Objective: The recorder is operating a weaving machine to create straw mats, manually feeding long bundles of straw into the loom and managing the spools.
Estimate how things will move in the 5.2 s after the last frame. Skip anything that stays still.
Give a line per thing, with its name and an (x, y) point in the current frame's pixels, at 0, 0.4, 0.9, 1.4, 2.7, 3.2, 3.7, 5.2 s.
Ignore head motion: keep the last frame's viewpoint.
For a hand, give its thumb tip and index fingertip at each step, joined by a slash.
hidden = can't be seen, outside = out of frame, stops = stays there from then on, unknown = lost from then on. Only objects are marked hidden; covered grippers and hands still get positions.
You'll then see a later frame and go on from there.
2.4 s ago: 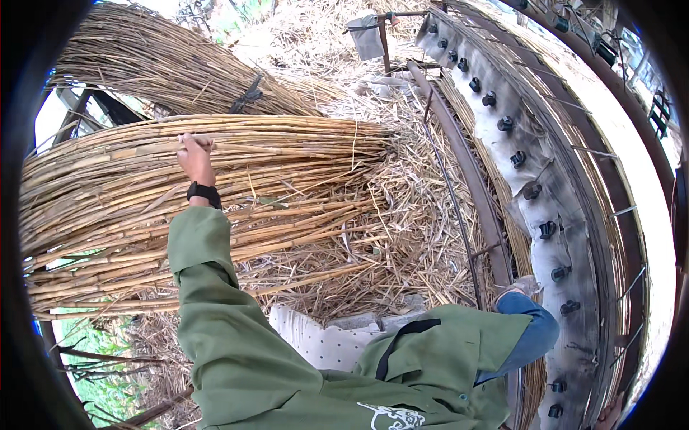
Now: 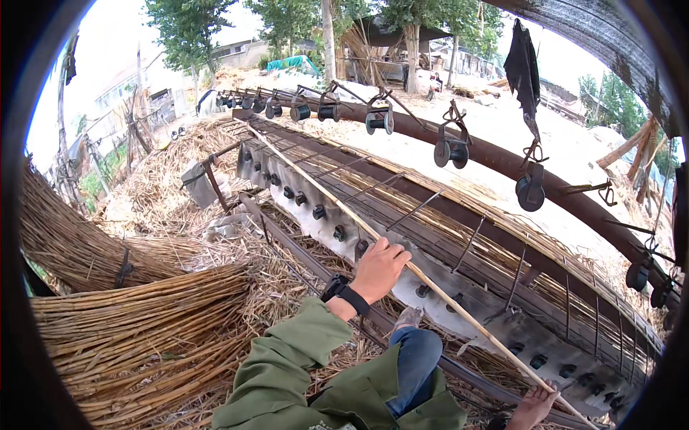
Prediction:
long reed stalk: (415, 269) (415, 272) (433, 287) (577, 283) hidden hidden hidden hidden
left hand: (397, 267)/(406, 256) (414, 282)/(423, 272) (426, 294)/(436, 285) (469, 219)/(476, 209) (421, 350)/(425, 347) (425, 352)/(434, 348) (421, 357)/(432, 352) (430, 356)/(438, 348)
right hand: (559, 394)/(550, 387) (559, 390)/(548, 386) (567, 388)/(563, 380) (552, 428)/(546, 419) (543, 415)/(534, 411) unknown

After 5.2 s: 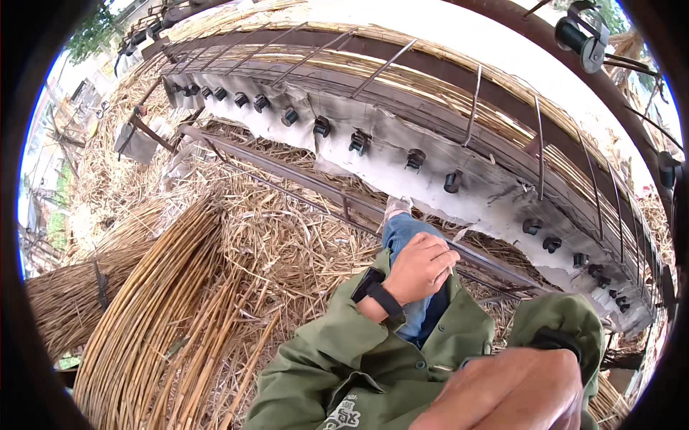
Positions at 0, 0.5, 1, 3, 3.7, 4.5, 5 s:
long reed stalk: hidden hidden hidden (406, 108) (619, 253) hidden hidden
left hand: (448, 265)/(457, 255) (196, 324)/(191, 322) (96, 345)/(100, 342) (437, 144)/(450, 134) (438, 89)/(452, 82) (466, 88)/(473, 65) unknown
right hand: outside (459, 124)/(468, 131) (447, 115)/(457, 121) (602, 296)/(597, 284) (639, 293)/(639, 286) (532, 366)/(529, 364) outside

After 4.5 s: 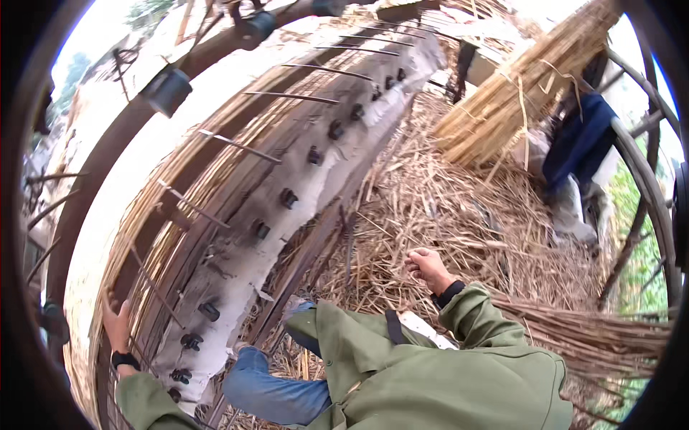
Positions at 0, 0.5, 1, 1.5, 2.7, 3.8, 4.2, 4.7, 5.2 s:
long reed stalk: hidden hidden (592, 280) (153, 212) (302, 163) (114, 274) (122, 258) (105, 330) hidden
right hand: (408, 252)/(404, 254) (499, 289)/(495, 293) (551, 280)/(546, 279) (355, 312)/(352, 309) (291, 207)/(281, 195) (132, 218)/(132, 215) (151, 212)/(150, 207) (183, 296)/(170, 289) (277, 360)/(270, 359)

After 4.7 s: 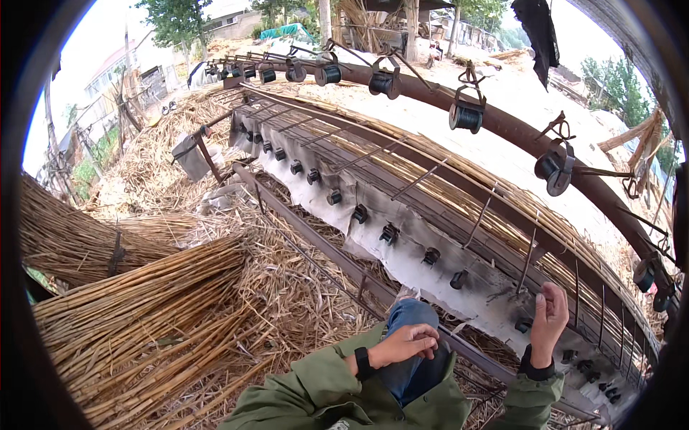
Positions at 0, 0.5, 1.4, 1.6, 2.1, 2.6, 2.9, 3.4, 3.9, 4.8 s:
bent pale reed stalk: hidden hidden hidden hidden hidden hidden hidden outside (467, 333) (600, 304)
left hand: (434, 342)/(438, 340) (439, 366)/(438, 363) (432, 332)/(435, 313) (430, 333)/(433, 312) (436, 321)/(443, 308) (427, 306)/(431, 293) (425, 308)/(431, 296) (424, 323)/(431, 311) (475, 359)/(488, 336) (457, 227)/(462, 221)
right hand: (541, 297)/(547, 285) (492, 373)/(494, 368) (475, 368)/(475, 364) (469, 369)/(470, 363) outside outside outside outside (499, 387)/(506, 376) (592, 315)/(597, 303)

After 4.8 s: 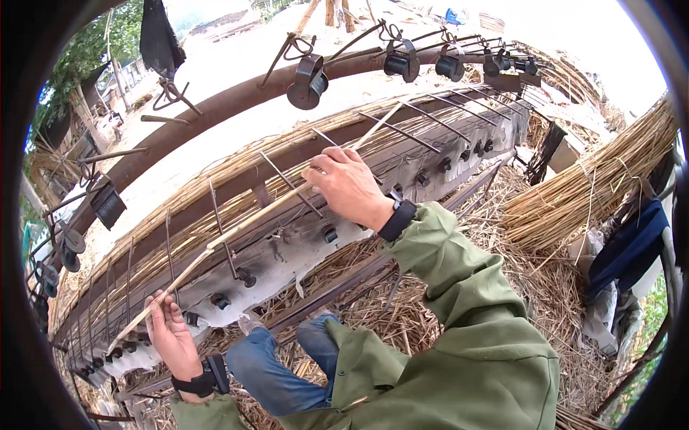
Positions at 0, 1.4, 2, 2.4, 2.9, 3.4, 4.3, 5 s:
bent pale reed stalk: (269, 209) (270, 162) stops
long reed stalk: hidden hidden hidden (580, 346) (399, 111) (150, 360) (161, 397) (209, 389)
left hand: (153, 308)/(153, 296) (258, 324)/(263, 325) (247, 326)/(256, 335) (249, 323)/(255, 329) (399, 342)/(374, 269) (103, 353)/(117, 357) (129, 391)/(133, 389) (151, 407)/(155, 404)
right hand: (321, 190)/(308, 179) (465, 366)/(466, 366) (478, 386)/(479, 387) (439, 328)/(440, 326) (391, 320)/(391, 316) (353, 363)/(348, 359) (348, 322)/(338, 317) (399, 284)/(396, 277)

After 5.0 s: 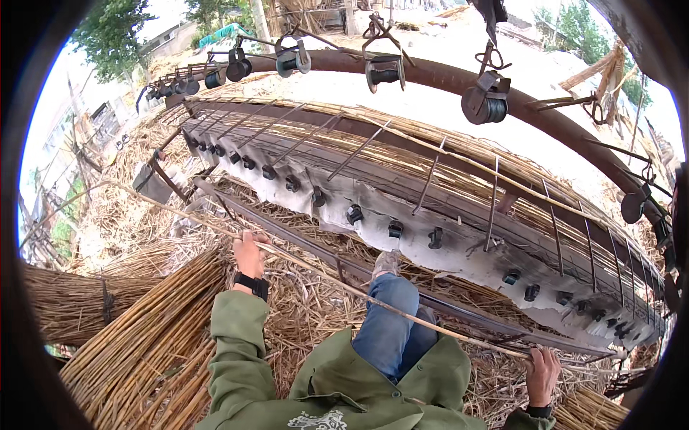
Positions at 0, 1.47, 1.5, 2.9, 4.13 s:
long reed stalk: (339, 284) (493, 326) (506, 328) (413, 184) hidden
left hand: (248, 230)/(254, 233) (309, 247)/(318, 250) (302, 243)/(313, 245) (323, 218)/(332, 210) (392, 334)/(394, 332)
right hand: (531, 361)/(535, 355) (575, 352)/(578, 342) (572, 350)/(576, 339) (578, 245)/(579, 237) (463, 331)/(470, 316)

